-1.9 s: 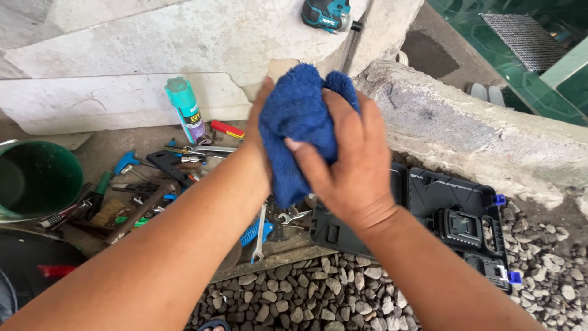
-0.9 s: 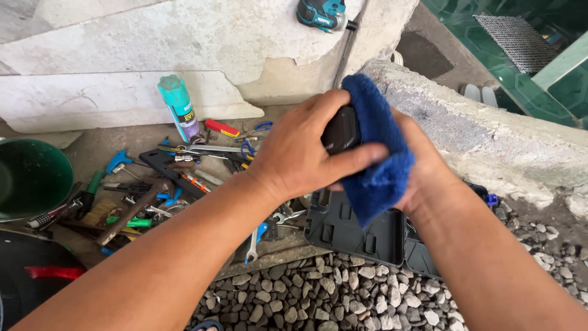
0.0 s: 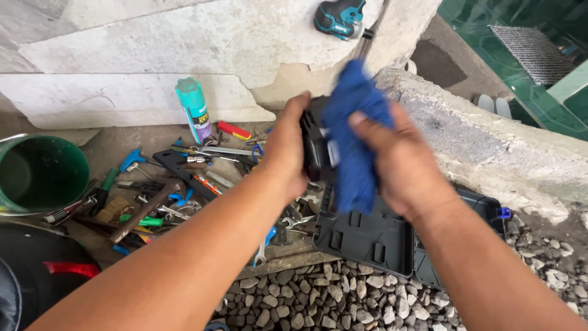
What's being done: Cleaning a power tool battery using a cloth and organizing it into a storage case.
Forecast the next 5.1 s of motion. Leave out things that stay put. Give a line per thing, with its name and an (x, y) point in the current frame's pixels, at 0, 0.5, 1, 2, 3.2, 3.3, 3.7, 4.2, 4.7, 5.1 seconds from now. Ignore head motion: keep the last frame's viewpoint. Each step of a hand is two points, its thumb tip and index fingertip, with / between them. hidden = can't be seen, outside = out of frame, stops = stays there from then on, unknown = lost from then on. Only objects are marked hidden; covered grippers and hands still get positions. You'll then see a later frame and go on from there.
blue microfiber cloth: (355, 133) (355, 163) (407, 138) (364, 159) (369, 152) (360, 158) (376, 149) (380, 159) (349, 156) (350, 110)
black Makita battery: (317, 143) (338, 142) (365, 140) (335, 140) (344, 155) (336, 156) (345, 157) (349, 154) (318, 127) (302, 112)
left hand: (299, 97)/(326, 112) (320, 112)/(321, 115) (385, 146)/(384, 119) (322, 101)/(340, 112) (331, 114)/(351, 132) (327, 115)/(351, 132) (328, 118)/(348, 140) (347, 129)/(346, 136) (343, 123)/(324, 121) (297, 62)/(319, 87)
right hand: (355, 117)/(349, 104) (341, 143)/(347, 117) (409, 105)/(394, 102) (358, 141)/(357, 124) (367, 143)/(365, 125) (357, 153)/(358, 130) (377, 123)/(368, 125) (388, 130)/(366, 131) (365, 128)/(351, 137) (366, 74)/(332, 83)

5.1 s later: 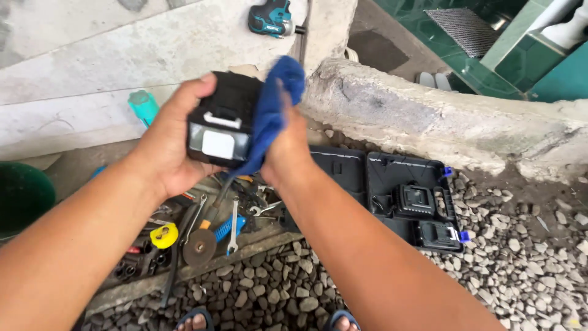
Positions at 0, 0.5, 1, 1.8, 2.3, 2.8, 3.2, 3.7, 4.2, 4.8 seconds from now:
blue microfiber cloth: (273, 112) (352, 107) (505, 118) (504, 176) (539, 200) (539, 202) (517, 209) (507, 221) outside (539, 206)
black Makita battery: (225, 120) (332, 63) (465, 128) (488, 185) (503, 221) (494, 243) (492, 253) (475, 252) (495, 204) (496, 197)
left hand: (208, 79)/(238, 96) (322, 29)/(345, 66) (507, 87)/(502, 122) (489, 138)/(530, 171) (570, 216)/(526, 179) (552, 203)/(511, 208) (568, 266)/(512, 217) (544, 279)/(502, 218) (485, 245)/(492, 167) (491, 237)/(493, 164)
right hand: (275, 80)/(256, 92) (378, 64)/(358, 73) (538, 67)/(474, 83) (542, 155)/(526, 152) (570, 160)/(527, 165) (557, 161)/(534, 177) (523, 174)/(512, 197) (493, 184)/(485, 202) outside (573, 181)/(528, 191)

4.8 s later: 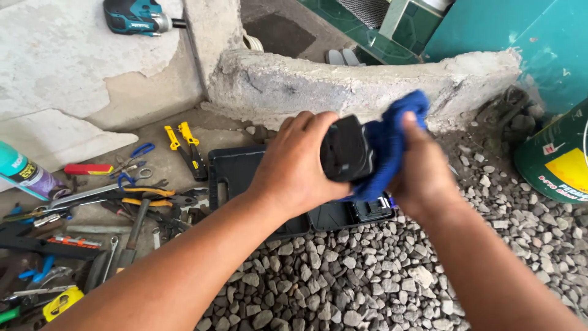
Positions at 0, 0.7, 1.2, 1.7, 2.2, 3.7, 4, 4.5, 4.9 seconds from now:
blue microfiber cloth: (390, 147) (387, 163) (329, 142) (363, 147) (375, 145) (422, 153) (384, 159) (381, 176) (378, 166)
black Makita battery: (345, 150) (352, 151) (304, 145) (311, 122) (325, 145) (368, 166) (339, 140) (343, 140) (345, 147)
left hand: (349, 190)/(336, 118) (379, 189)/(336, 124) (304, 103)/(323, 132) (294, 88)/(321, 103) (304, 114)/(339, 133) (343, 127)/(365, 146) (328, 122)/(343, 129) (332, 127)/(341, 134) (340, 126)/(353, 137)
right hand: (407, 117)/(383, 134) (404, 122)/(374, 134) (316, 157)/(317, 131) (359, 146)/(337, 146) (372, 140)/(361, 147) (421, 133)/(393, 133) (412, 125)/(410, 132) (387, 156)/(398, 141) (385, 148)/(386, 134)

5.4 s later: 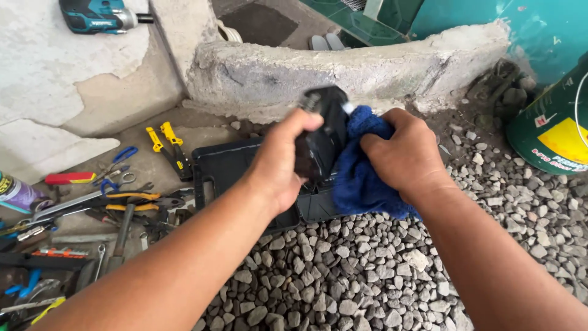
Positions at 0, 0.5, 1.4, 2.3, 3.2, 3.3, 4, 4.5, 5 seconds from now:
blue microfiber cloth: (362, 167) (328, 143) (433, 185) (339, 198) (350, 166) (351, 147) (321, 155) (349, 200) (348, 163)
black Makita battery: (322, 134) (305, 124) (307, 117) (303, 120) (292, 123) (308, 132) (300, 119) (292, 110) (289, 125)
left hand: (313, 120)/(323, 123) (298, 110)/(310, 113) (289, 102)/(298, 105) (302, 95)/(320, 102) (275, 82)/(301, 105) (286, 90)/(298, 114) (271, 77)/(286, 106) (244, 66)/(300, 83) (252, 87)/(304, 104)
right hand: (367, 139)/(373, 131) (340, 161)/(329, 141) (349, 164)/(332, 153) (351, 147)/(350, 133) (345, 135)/(342, 129) (356, 110)/(357, 90) (330, 146)/(321, 111) (344, 165)/(339, 151) (343, 121)/(332, 115)

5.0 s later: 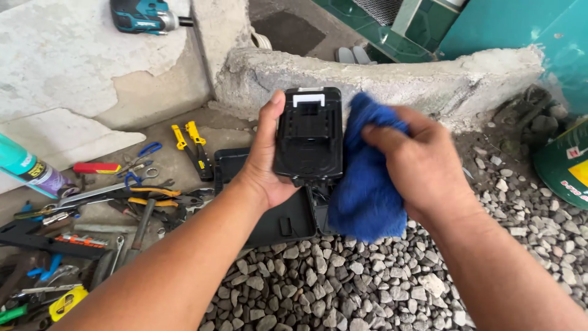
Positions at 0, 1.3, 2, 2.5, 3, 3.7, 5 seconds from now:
blue microfiber cloth: (367, 175) (352, 198) (402, 195) (387, 243) (399, 231) (392, 230) (397, 224)
black Makita battery: (310, 133) (295, 139) (339, 180) (326, 173) (362, 182) (353, 193) (350, 194)
left hand: (277, 94)/(325, 113) (284, 104)/(287, 119) (347, 145)/(335, 159) (323, 141)/(296, 158) (349, 161)/(338, 170) (374, 176)/(370, 179) (335, 176)/(357, 197)
right hand: (365, 133)/(354, 126) (349, 158)/(351, 149) (402, 154)/(398, 151) (371, 204)/(366, 193) (388, 185)/(389, 181) (357, 203)/(371, 171) (397, 176)/(380, 192)

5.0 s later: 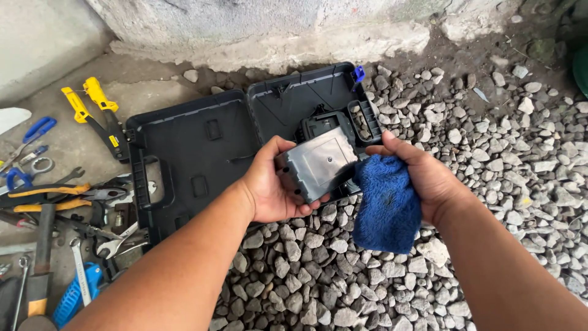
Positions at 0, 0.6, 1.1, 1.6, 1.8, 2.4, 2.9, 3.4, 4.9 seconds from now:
blue microfiber cloth: (386, 202) (350, 142) (372, 131) (372, 124) (323, 151) (384, 187) (324, 207) (316, 179) (291, 219)
black Makita battery: (317, 165) (322, 169) (338, 166) (332, 167) (305, 163) (310, 171) (283, 151) stops
left hand: (293, 141)/(328, 167) (310, 139)/(336, 163) (326, 139)/(352, 170) (320, 135)/(346, 163) (301, 122)/(339, 142) (306, 177)/(293, 148) (276, 150)/(270, 144) (275, 158)/(270, 151) (276, 154)/(265, 149)
right hand: (386, 133)/(362, 154) (353, 138)/(363, 122) (378, 127)/(387, 115) (375, 129)/(384, 119) (325, 150)/(330, 128) (394, 148)/(391, 153) (328, 170)/(345, 171) (302, 193)/(323, 180) (287, 205)/(278, 200)

